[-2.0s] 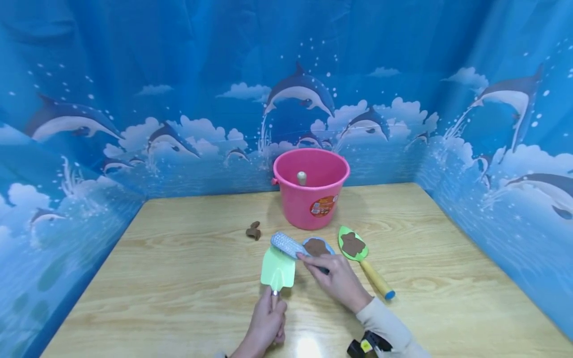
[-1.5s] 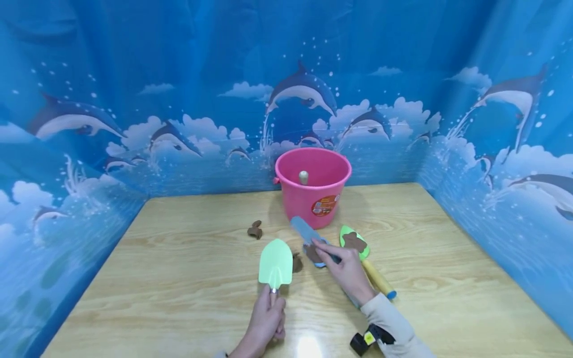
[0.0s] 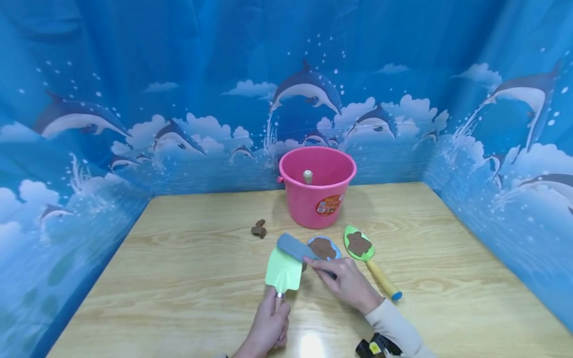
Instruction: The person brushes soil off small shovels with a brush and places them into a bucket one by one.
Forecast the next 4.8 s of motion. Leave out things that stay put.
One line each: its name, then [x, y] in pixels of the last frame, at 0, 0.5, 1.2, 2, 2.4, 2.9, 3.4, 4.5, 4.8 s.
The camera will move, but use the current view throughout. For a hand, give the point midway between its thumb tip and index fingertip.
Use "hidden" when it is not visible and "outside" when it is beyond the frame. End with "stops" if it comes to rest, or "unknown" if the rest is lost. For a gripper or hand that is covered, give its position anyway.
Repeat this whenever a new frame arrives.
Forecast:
blue-grey scrubbing brush: [304, 255] [294, 264] [301, 259] [299, 259] [309, 250] [310, 249] [322, 241] [312, 275] [312, 275]
mint green shovel with wooden handle: [280, 291] [283, 291] [285, 292] [281, 288] [286, 291] [289, 292] [268, 268] [290, 177] [300, 180]
left hand: [289, 303] [293, 302] [293, 304] [292, 300] [296, 303] [298, 303] [276, 279] [289, 186] [297, 181]
right hand: [309, 267] [299, 277] [305, 271] [305, 272] [308, 266] [310, 265] [321, 257] [316, 285] [316, 286]

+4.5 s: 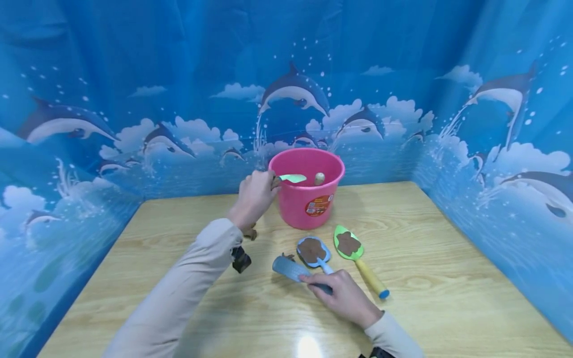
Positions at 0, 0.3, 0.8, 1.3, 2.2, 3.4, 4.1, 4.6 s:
blue-grey scrubbing brush: [300, 274] [300, 275] [301, 274] [302, 273] [334, 245] [342, 243] [308, 267] [314, 262]
mint green shovel with wooden handle: [278, 178] [288, 181] [293, 182] [319, 180] stops
light blue plastic shovel: [322, 265] [322, 265] [322, 265] [322, 265] [322, 265] [287, 270] [287, 284] [285, 282]
left hand: [277, 187] [285, 182] [287, 171] [283, 180] [268, 236] [298, 280] [302, 296] [303, 297]
right hand: [304, 285] [304, 286] [305, 285] [306, 284] [337, 257] [345, 253] [313, 275] [318, 270]

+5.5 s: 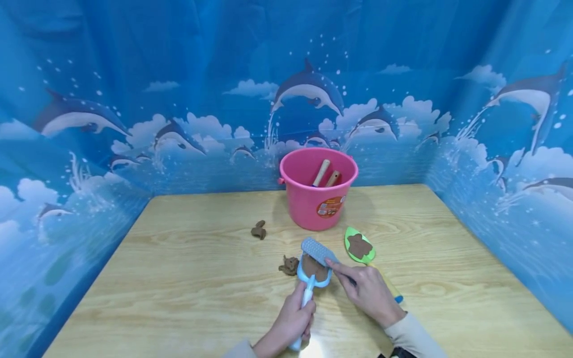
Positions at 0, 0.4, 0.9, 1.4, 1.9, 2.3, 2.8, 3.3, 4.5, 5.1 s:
blue-grey scrubbing brush: [327, 259] [330, 258] [330, 254] [326, 258] [332, 256] [332, 251] [324, 261] [322, 269] [327, 260] [339, 245]

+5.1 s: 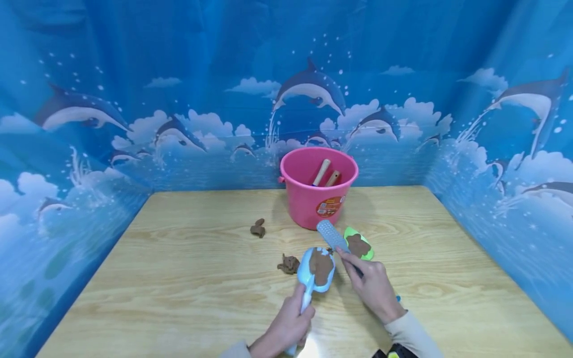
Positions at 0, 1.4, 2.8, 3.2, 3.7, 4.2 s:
blue-grey scrubbing brush: [338, 245] [328, 257] [343, 250] [328, 255] [327, 258] [350, 243]
light blue plastic shovel: [308, 293] [304, 290] [304, 290] [301, 290] [304, 290] [298, 284]
left hand: [313, 305] [312, 301] [311, 303] [309, 302] [310, 305] [303, 287]
right hand: [336, 262] [330, 270] [340, 261] [331, 268] [328, 271] [350, 255]

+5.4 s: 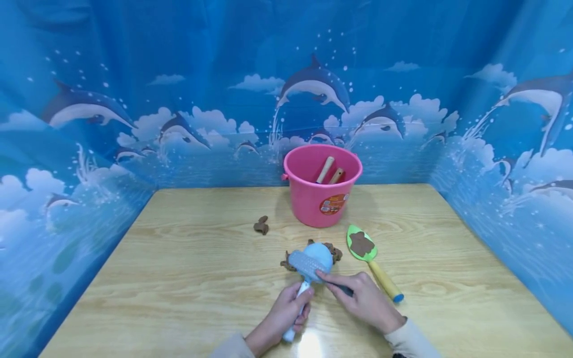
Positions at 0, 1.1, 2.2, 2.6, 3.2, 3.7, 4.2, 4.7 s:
blue-grey scrubbing brush: [317, 271] [325, 261] [340, 250] [325, 262] [328, 259] [336, 252] stops
right hand: [324, 279] [332, 271] [341, 264] [331, 273] [331, 268] stops

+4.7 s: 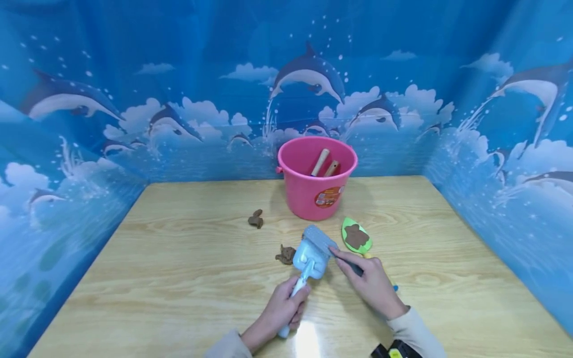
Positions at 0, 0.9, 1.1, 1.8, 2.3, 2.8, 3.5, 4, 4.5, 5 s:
blue-grey scrubbing brush: [330, 248] [333, 245] [320, 258] [324, 257] [333, 249] [335, 247] [333, 254] [328, 258] stops
light blue plastic shovel: [303, 278] [300, 277] [301, 278] [298, 278] [299, 277] [297, 274] [302, 196] [293, 172] [296, 170] [297, 166]
left hand: [309, 294] [308, 291] [308, 291] [306, 291] [306, 290] [304, 286] [295, 213] [290, 177] [290, 178] [302, 161]

